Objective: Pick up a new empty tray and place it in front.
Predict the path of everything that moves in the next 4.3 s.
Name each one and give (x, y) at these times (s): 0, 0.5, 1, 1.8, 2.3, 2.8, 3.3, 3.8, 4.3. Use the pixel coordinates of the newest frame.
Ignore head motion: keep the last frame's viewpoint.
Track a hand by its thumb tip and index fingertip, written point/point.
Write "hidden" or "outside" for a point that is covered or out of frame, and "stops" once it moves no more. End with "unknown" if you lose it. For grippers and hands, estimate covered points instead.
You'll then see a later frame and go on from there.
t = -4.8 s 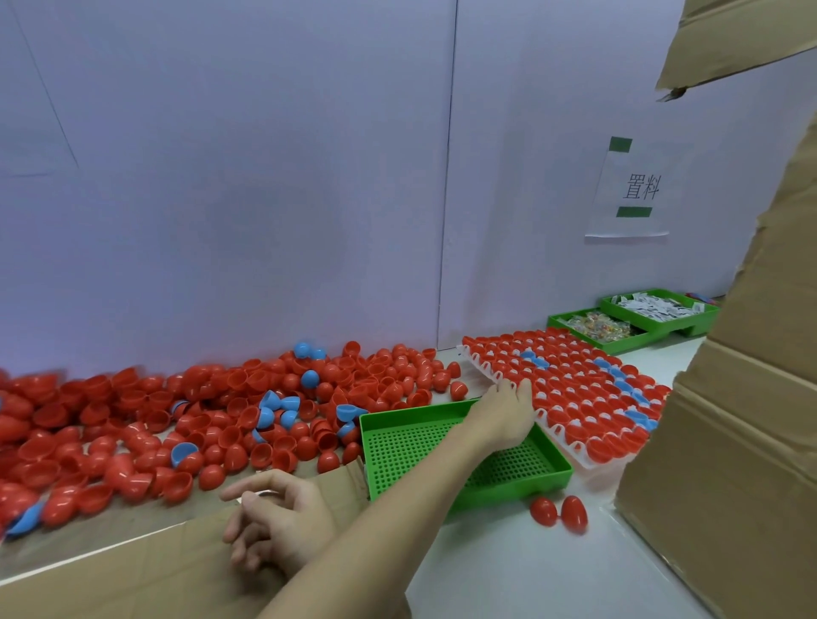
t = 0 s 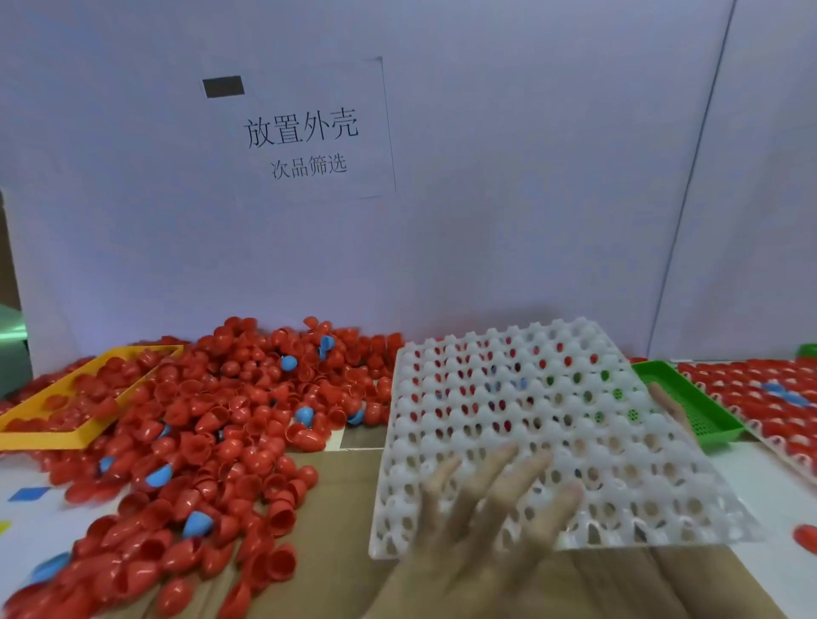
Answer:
white perforated plastic tray: hidden hidden (414, 501) (409, 516) (388, 531) (418, 536) (383, 536) (402, 541) (402, 541)

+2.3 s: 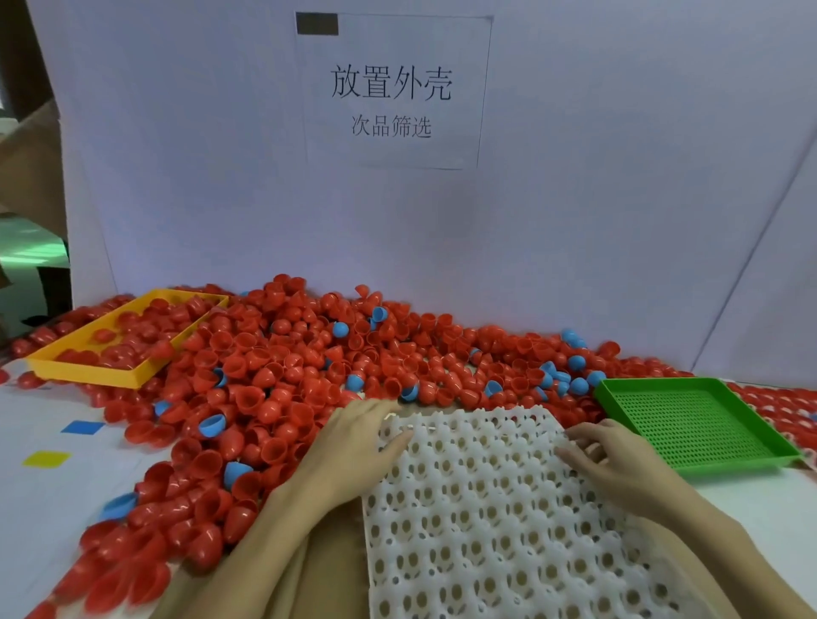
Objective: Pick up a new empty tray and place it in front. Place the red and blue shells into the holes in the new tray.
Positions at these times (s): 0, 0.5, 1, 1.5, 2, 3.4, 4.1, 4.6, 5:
white perforated plastic tray: (498, 517) (528, 526) (500, 523) (506, 531) stops
red hinged plastic shell: hidden hidden hidden hidden hidden hidden hidden (513, 474) (526, 461)
left hand: (412, 424)/(407, 399) (403, 423)/(393, 443) (351, 404)/(348, 387) (336, 408)/(343, 404) (328, 400)/(336, 397) (318, 351)/(274, 337) (317, 391)/(324, 383) (491, 480)/(499, 393) (519, 482)/(503, 414)
right hand: (557, 445)/(559, 438) (491, 435)/(467, 425) (476, 423)/(461, 408) (499, 429)/(486, 408) (550, 437)/(527, 427) (535, 438)/(506, 441) (519, 458)/(496, 466) (526, 454)/(495, 437) (518, 468)/(510, 417)

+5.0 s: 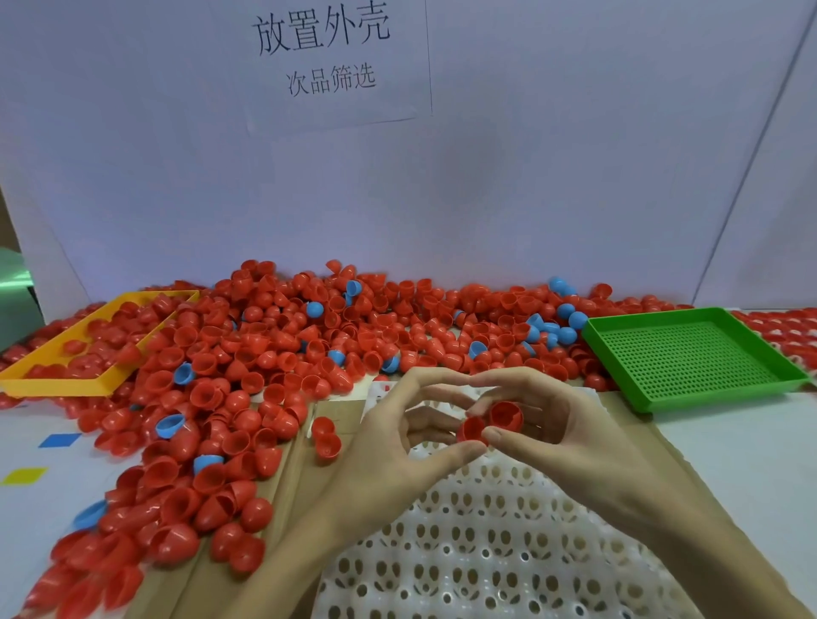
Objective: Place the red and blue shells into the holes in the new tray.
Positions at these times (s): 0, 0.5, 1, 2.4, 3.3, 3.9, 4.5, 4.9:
red hinged plastic shell: (492, 422) (474, 434) (485, 416) (375, 383) hidden hidden (380, 391) (380, 391)
red hinged plastic shell: hidden hidden hidden hidden hidden (444, 324) (481, 423) (491, 419)
left hand: (484, 445)/(465, 376) (487, 439)/(485, 429) (326, 372)/(332, 357) (374, 383)/(376, 360) (450, 351)/(452, 338) (453, 335)/(444, 313) (478, 435)/(474, 399) (399, 390)/(386, 328)
right hand: (484, 431)/(472, 378) (473, 446)/(472, 381) (490, 431)/(489, 387) (489, 465)/(477, 405) (486, 461)/(478, 407) (497, 429)/(487, 384) (489, 431)/(475, 406) (490, 430)/(479, 404)

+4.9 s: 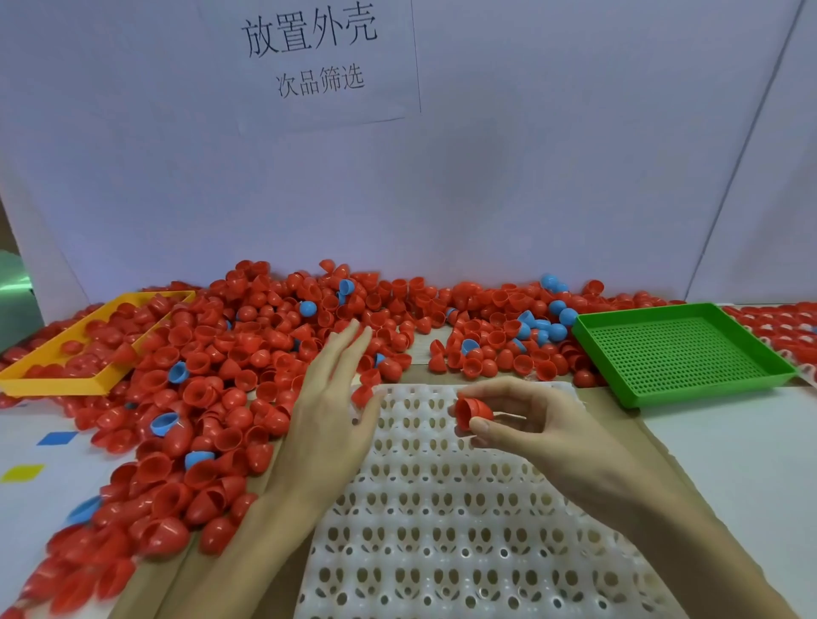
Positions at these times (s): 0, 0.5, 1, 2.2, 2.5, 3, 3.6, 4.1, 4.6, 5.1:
red hinged plastic shell: (472, 413) (467, 419) (444, 423) (451, 437) (441, 425) (413, 409) (383, 386) stops
left hand: (384, 386)/(371, 326) (431, 406)/(428, 377) (455, 434)/(462, 394) (445, 467)/(416, 459) (435, 436)/(416, 390) (427, 430)/(409, 434) (399, 395)/(388, 392) (390, 396)/(385, 391) (394, 391)/(393, 362) (349, 345)/(356, 324)
right hand: (471, 425)/(461, 400) (467, 419)/(458, 403) (461, 425)/(451, 411) (462, 446)/(451, 416) (452, 455)/(445, 408) (472, 411)/(463, 377) (484, 411)/(468, 397) (485, 410)/(470, 399) (484, 411)/(468, 405) (490, 406)/(474, 402)

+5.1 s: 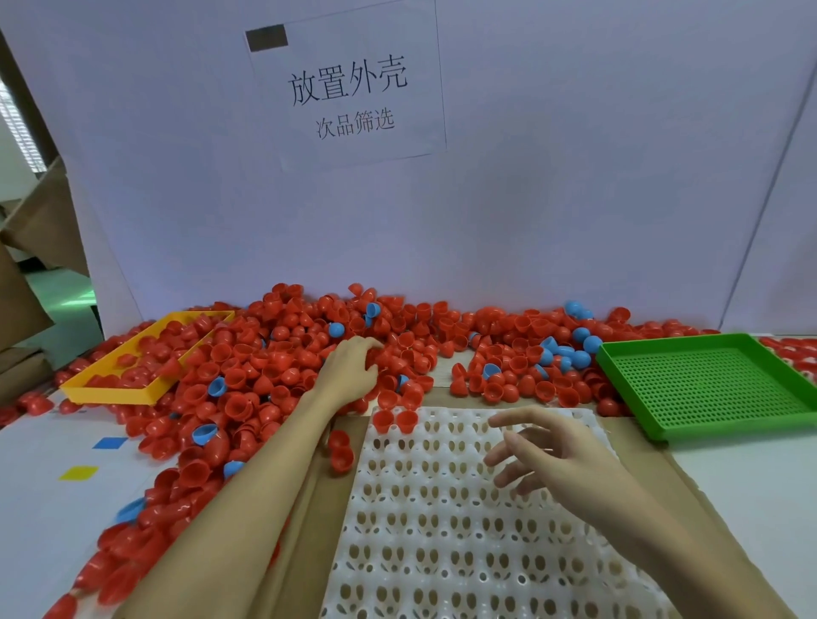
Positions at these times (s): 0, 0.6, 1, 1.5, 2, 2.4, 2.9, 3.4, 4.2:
red hinged plastic shell: hidden hidden (438, 378) (469, 437) (469, 434) (465, 465) (425, 404) (435, 413) (421, 414)
left hand: (374, 365)/(382, 346) (363, 350)/(363, 340) (433, 413)/(438, 390) (454, 444)/(438, 408) (451, 450)/(447, 424) (464, 461)/(464, 457) (425, 401)/(429, 389) (443, 393)/(442, 391) (460, 367)/(466, 350)
right hand: (508, 430)/(492, 425) (505, 435)/(488, 432) (497, 426)/(490, 394) (480, 453)/(467, 425) (484, 440)/(464, 430) (463, 494)/(460, 445) (486, 453)/(474, 429) (491, 449)/(476, 432) (513, 426)/(498, 414)

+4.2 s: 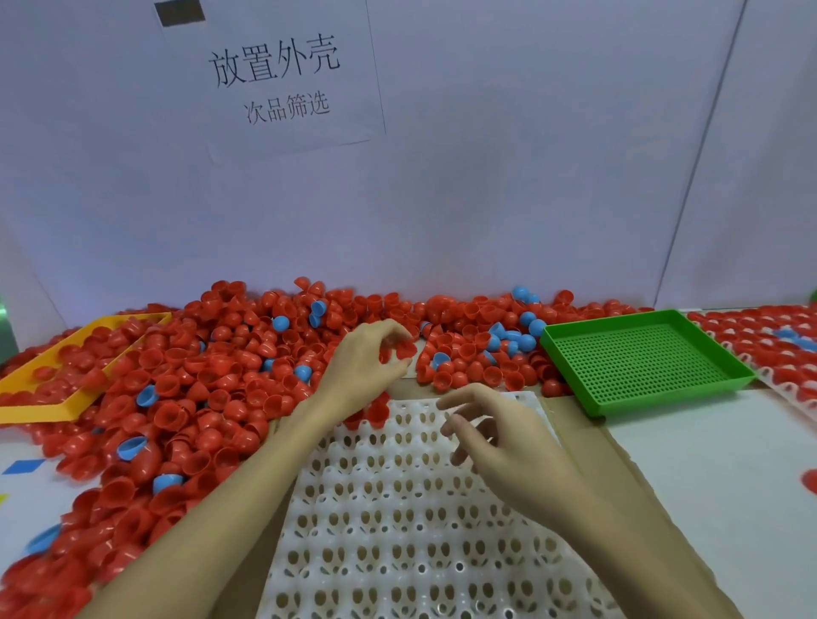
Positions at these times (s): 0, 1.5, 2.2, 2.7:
red hinged plastic shell: (397, 350) (415, 431) (391, 401) (379, 407)
left hand: (405, 358)/(411, 341) (400, 450)/(402, 421) (404, 409)/(397, 406) (362, 366)/(360, 359)
right hand: (452, 415)/(438, 404) (435, 418)/(419, 401) (467, 403)/(447, 407) (467, 407)/(444, 411)

